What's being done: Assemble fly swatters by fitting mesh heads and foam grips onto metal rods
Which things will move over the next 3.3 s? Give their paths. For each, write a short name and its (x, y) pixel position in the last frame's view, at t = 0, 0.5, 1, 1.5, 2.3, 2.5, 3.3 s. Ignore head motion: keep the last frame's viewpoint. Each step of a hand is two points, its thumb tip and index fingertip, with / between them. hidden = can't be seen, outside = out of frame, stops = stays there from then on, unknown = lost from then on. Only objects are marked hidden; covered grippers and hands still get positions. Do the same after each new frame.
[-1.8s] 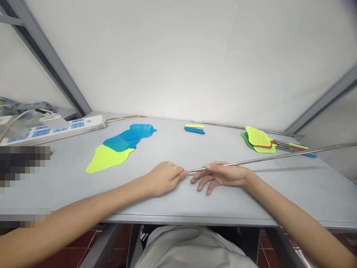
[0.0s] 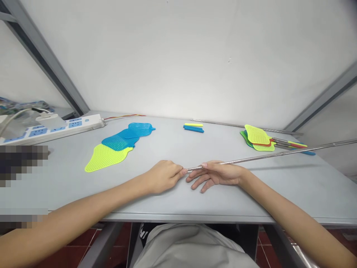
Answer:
long thin metal rod: (268, 156) (266, 155) (261, 157) (254, 157) (244, 153) (239, 154) (238, 155)
left hand: (186, 172)/(177, 181) (186, 169)/(176, 178) (186, 165)/(176, 174) (186, 162)/(176, 169) (178, 166)/(168, 170) (180, 166)/(168, 169) (180, 166)/(170, 168)
right hand: (203, 165)/(191, 177) (203, 162)/(192, 171) (203, 159)/(191, 169) (205, 156)/(192, 167) (205, 153)/(194, 161) stops

